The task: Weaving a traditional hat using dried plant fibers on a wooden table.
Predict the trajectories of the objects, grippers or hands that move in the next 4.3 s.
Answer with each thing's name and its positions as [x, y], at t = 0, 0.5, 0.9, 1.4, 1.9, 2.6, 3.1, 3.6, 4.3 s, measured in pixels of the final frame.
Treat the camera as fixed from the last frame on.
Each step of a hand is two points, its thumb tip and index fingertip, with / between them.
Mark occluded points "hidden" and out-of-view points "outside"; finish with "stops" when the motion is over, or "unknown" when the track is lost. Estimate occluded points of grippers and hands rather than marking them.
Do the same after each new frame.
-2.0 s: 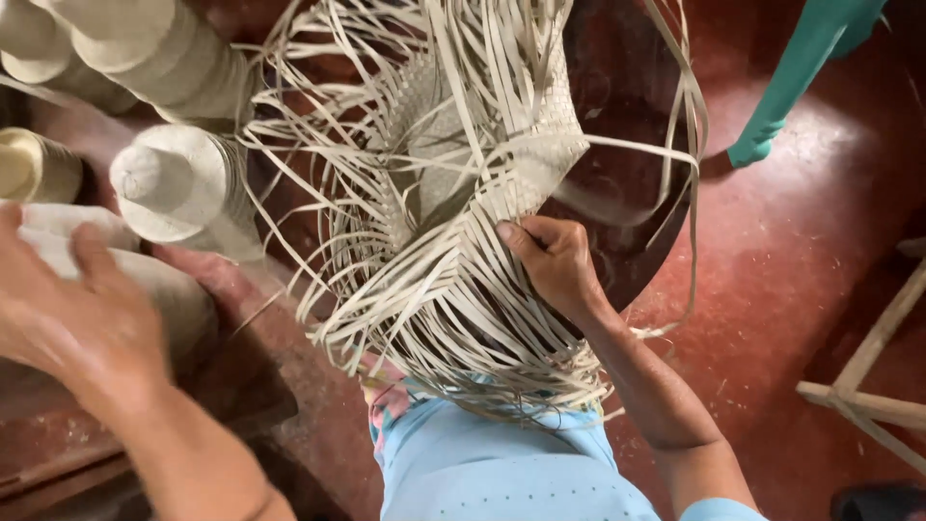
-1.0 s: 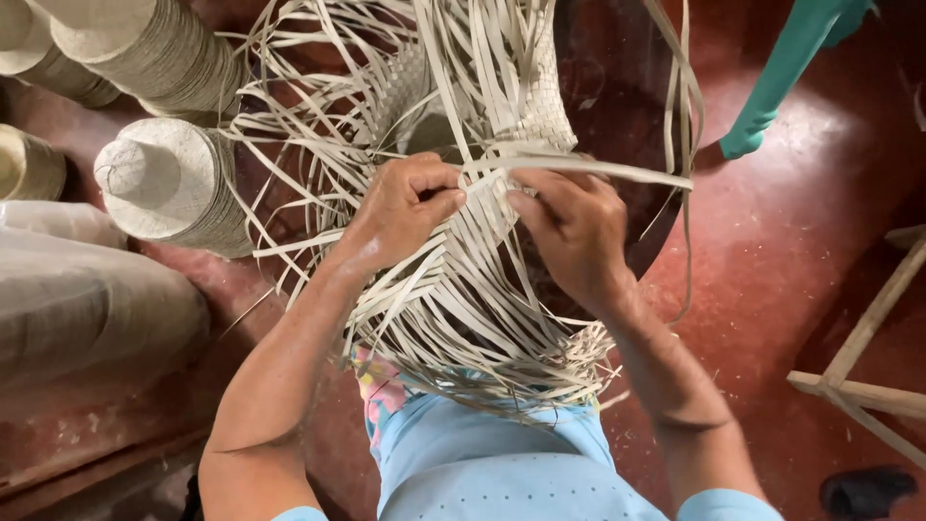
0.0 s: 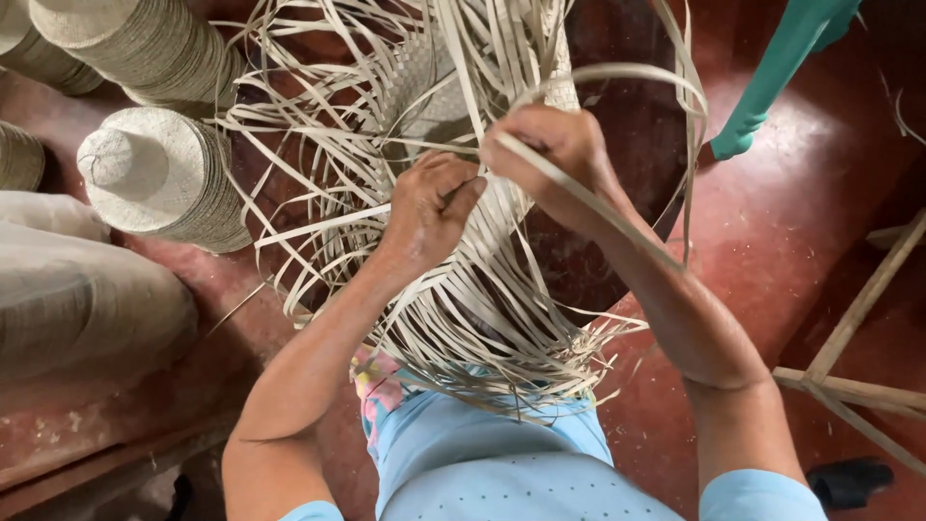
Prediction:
left hand: [486, 185]/[481, 195] [491, 174]/[495, 181] [490, 181]/[492, 179] [473, 183]/[470, 209] [484, 178]/[481, 188] [482, 179]/[477, 196] [490, 180]/[471, 197] [495, 177]/[483, 194] [492, 183]/[466, 204]
right hand: [491, 155]/[485, 162] [542, 214]/[519, 214] [517, 222]/[514, 227] [523, 148]/[510, 133] [497, 152]/[494, 139] [496, 142]/[521, 162] [524, 216]/[523, 216] [528, 215]/[538, 244] [534, 153]/[521, 152]

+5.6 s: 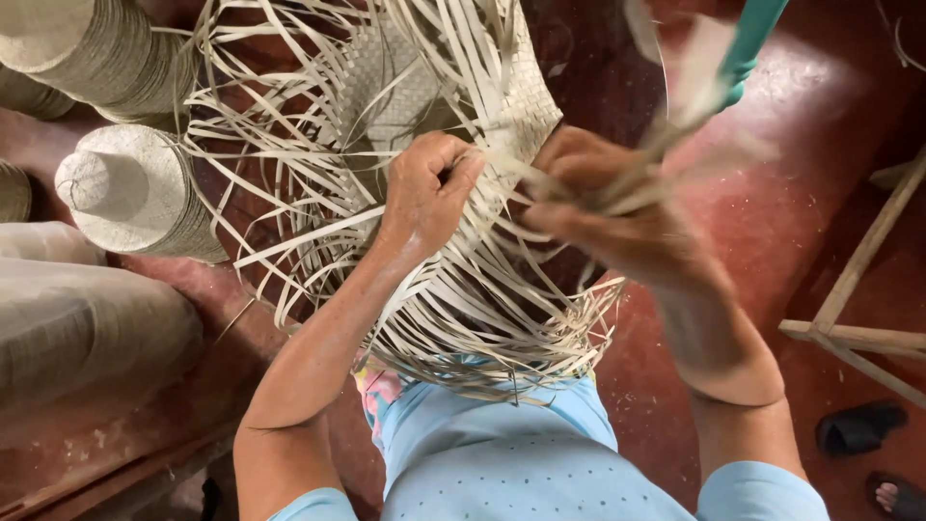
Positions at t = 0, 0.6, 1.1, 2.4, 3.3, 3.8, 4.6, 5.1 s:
left hand: [476, 157]/[456, 185] [479, 159]/[463, 179] [478, 149]/[459, 188] [485, 155]/[459, 175] outside [466, 175]/[448, 201] [484, 147]/[453, 151] [473, 131]/[454, 157]
right hand: [523, 216]/[536, 219] [521, 189]/[513, 189] [500, 141]/[487, 128] [583, 230]/[614, 152] [517, 273]/[518, 274] [513, 276]/[513, 277] [481, 162]/[478, 143] [387, 347]/[431, 339]

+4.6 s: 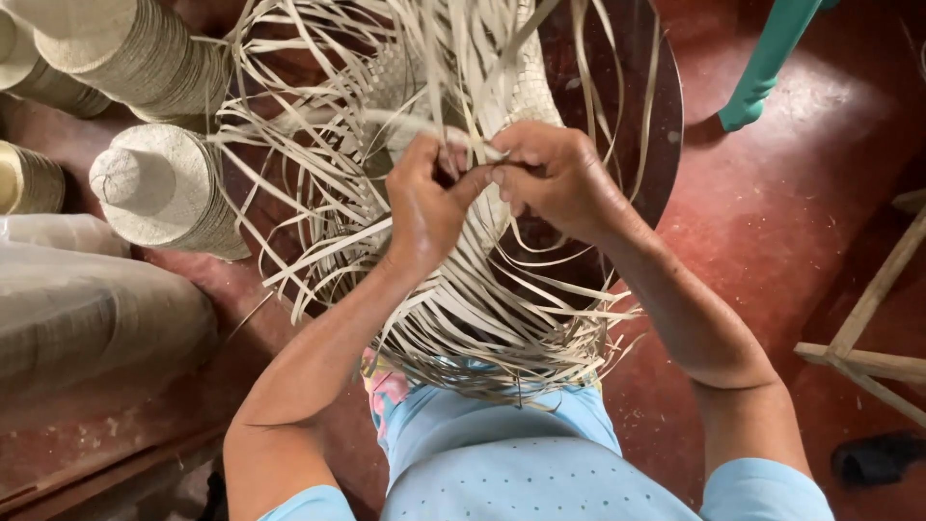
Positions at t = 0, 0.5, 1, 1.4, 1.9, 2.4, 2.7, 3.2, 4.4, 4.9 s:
left hand: [497, 160]/[468, 163] [487, 144]/[468, 168] [489, 268]/[481, 259] [454, 185]/[442, 197] [457, 199]/[457, 202] [462, 200]/[469, 194] [468, 190]/[465, 179] [463, 189]/[465, 192] [482, 182]/[482, 182] [480, 188]/[472, 198]
right hand: [494, 174]/[492, 156] [396, 349]/[438, 343] [492, 214]/[512, 245] [477, 207]/[486, 244] [501, 166]/[495, 158] [462, 165]/[461, 184] [469, 160]/[459, 177] [481, 190]/[482, 200] [496, 215]/[498, 216] [516, 164]/[506, 165]

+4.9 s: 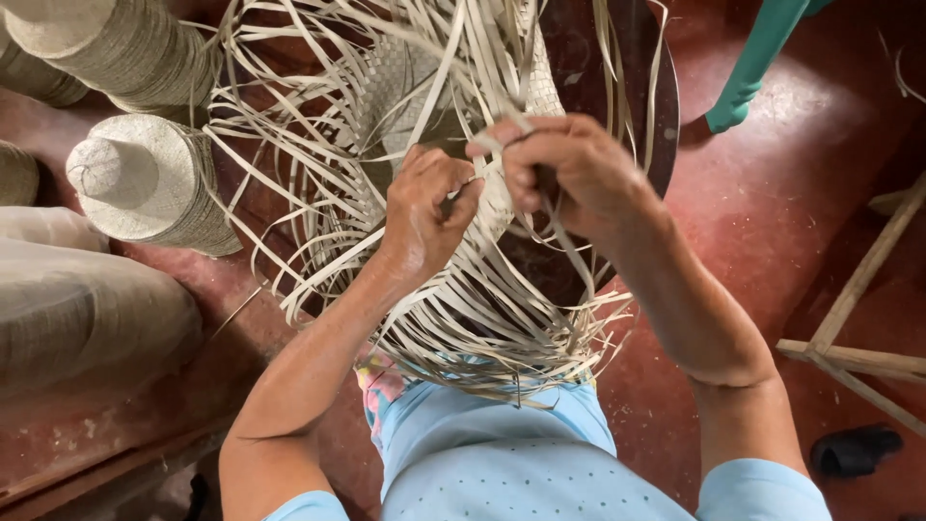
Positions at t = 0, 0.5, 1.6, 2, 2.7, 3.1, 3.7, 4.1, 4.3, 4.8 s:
left hand: [476, 183]/[469, 192] [475, 164]/[475, 169] [486, 164]/[474, 185] [487, 173]/[468, 199] [492, 168]/[458, 197] [496, 159]/[472, 194] [502, 156]/[505, 175] [501, 177]/[484, 185] [491, 161]/[478, 191] [495, 155]/[470, 183]
right hand: [515, 158]/[505, 159] [482, 143]/[486, 156] [511, 211]/[513, 211] [538, 139]/[511, 121] [485, 125]/[503, 123] [518, 204]/[532, 217] [518, 213]/[522, 209] [545, 150]/[534, 143] [543, 136]/[526, 104] [512, 127]/[504, 127]

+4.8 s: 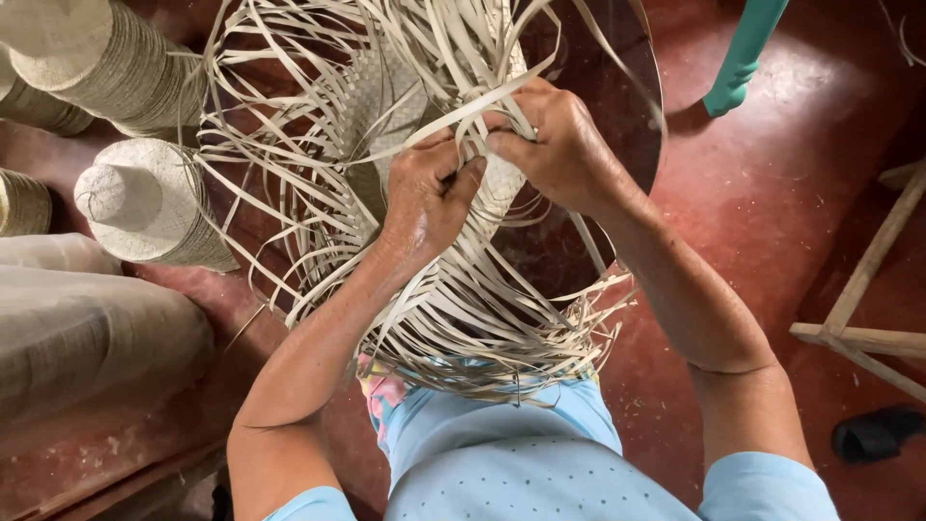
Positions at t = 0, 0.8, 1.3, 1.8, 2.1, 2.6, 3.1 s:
left hand: [479, 160]/[455, 190] [490, 169]/[478, 176] [503, 171]/[490, 154] [443, 66]/[460, 77] outside [439, 171]/[432, 188] [499, 170]/[475, 163]
right hand: [493, 131]/[485, 131] [585, 180]/[598, 177] [500, 258]/[528, 199] [547, 262]/[535, 272] [533, 262]/[530, 267] [523, 268]/[518, 265] [513, 213]/[498, 189]

